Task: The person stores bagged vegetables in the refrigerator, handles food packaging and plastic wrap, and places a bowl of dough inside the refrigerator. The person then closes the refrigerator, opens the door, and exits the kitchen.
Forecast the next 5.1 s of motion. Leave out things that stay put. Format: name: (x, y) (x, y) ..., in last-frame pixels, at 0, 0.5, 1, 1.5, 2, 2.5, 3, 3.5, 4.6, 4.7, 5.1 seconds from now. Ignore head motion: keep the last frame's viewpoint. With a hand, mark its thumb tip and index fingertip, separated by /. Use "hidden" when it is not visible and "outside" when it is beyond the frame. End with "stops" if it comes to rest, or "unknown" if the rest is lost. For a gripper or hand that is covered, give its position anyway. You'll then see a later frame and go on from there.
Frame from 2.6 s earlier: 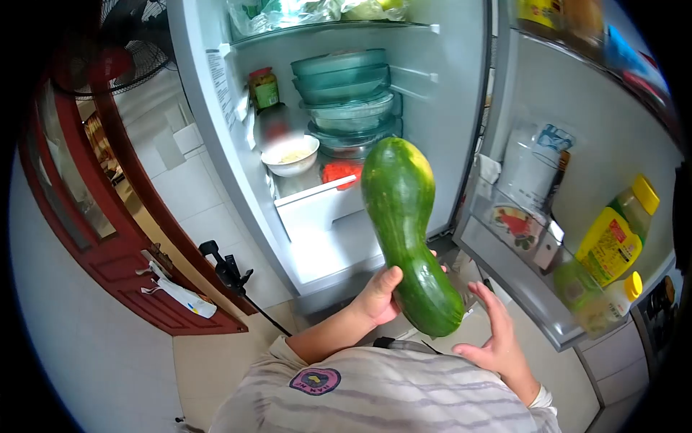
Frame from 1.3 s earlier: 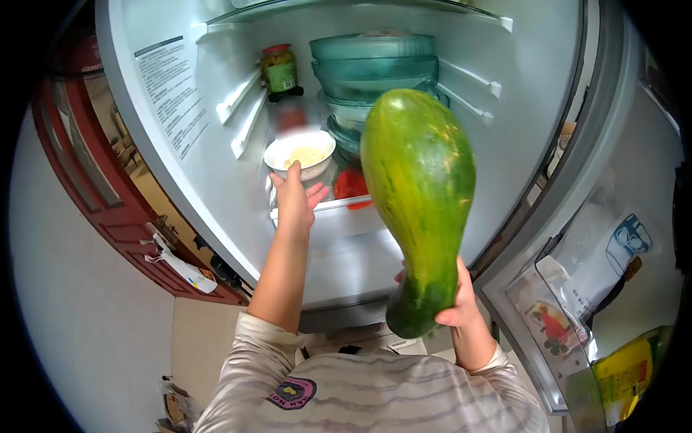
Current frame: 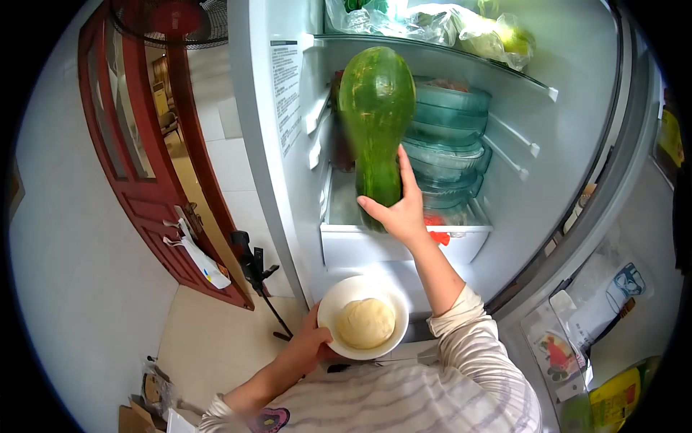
large green squash: (377, 130) (353, 112) (354, 113) (358, 127) stops
white bowl of dough: (363, 317) (355, 312) (369, 305) (389, 265) (524, 120) (494, 11) outside outside hidden hidden (384, 14)
clear plastic bag of green vegetables: (368, 18) (368, 18) (368, 18) (368, 18) (368, 18) outside (375, 23) (371, 23) hidden hidden hidden
left hand: (334, 336)/(336, 300) (325, 335)/(332, 301) (334, 326)/(342, 295) (341, 286)/(351, 250) (407, 38)/(391, 20) (425, 9)/(426, 9) (355, 13)/(350, 6) (348, 11)/(344, 12) unknown
right hand: (363, 201)/(401, 145) (337, 174)/(375, 131) (340, 170)/(380, 129) (437, 281)/(439, 212) (494, 178)/(552, 142) (494, 27)/(531, 21) outside (401, 4)/outside unknown

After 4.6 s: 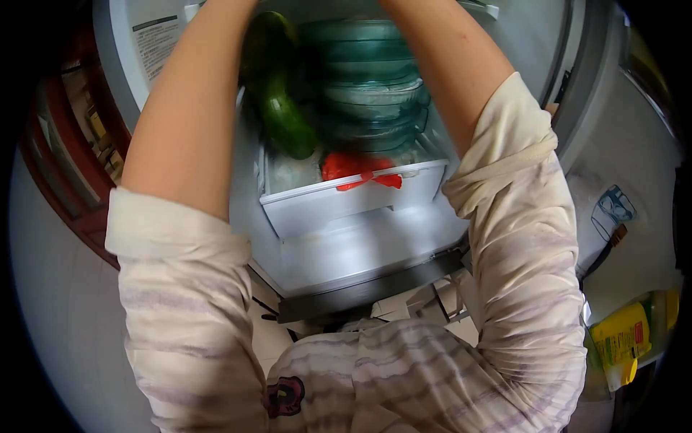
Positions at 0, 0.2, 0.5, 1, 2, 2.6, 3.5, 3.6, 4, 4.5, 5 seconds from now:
gray refrigerator door with magnets: (627, 184) (627, 184) (627, 184) (614, 248) (601, 334) (491, 207) stops

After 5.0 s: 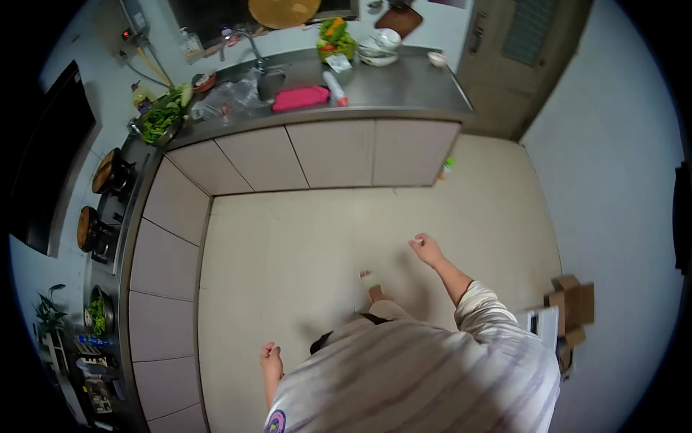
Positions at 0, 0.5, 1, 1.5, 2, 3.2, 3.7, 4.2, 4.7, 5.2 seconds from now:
roll of plastic wrap: (335, 89) (329, 83) (300, 117) outside hidden hidden hidden hidden hidden hidden
left hand: (276, 348)/(275, 345) (299, 297)/(293, 295) (309, 335)/(298, 335) outside outside outside outside outside outside unknown
right hand: (408, 243)/(414, 239) (336, 100)/(345, 88) (311, 142)/(310, 134) outside unknown

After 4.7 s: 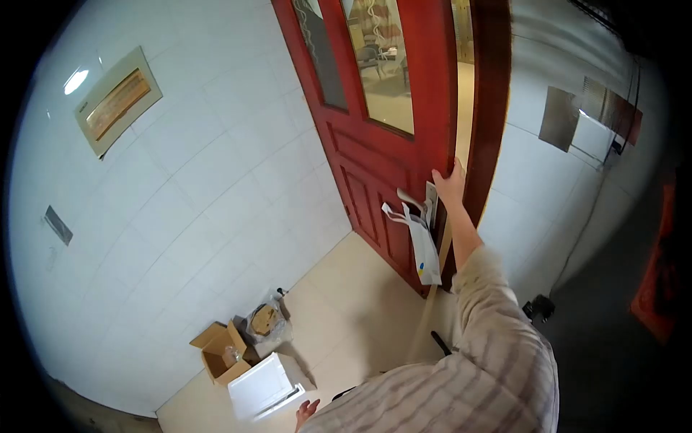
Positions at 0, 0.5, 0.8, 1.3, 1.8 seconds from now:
red wooden door with glass panes: (378, 141) (355, 114) (284, 167) (291, 163) (287, 140)
left hand: (322, 408)/(317, 398) (326, 279)/(330, 272) (285, 242)/(281, 252) (324, 197)/(314, 210) (351, 148)/(345, 154)
right hand: (438, 169)/(457, 157) (391, 217)/(394, 202) (374, 206)/(370, 206) (391, 152)/(391, 155) (414, 136)/(415, 139)

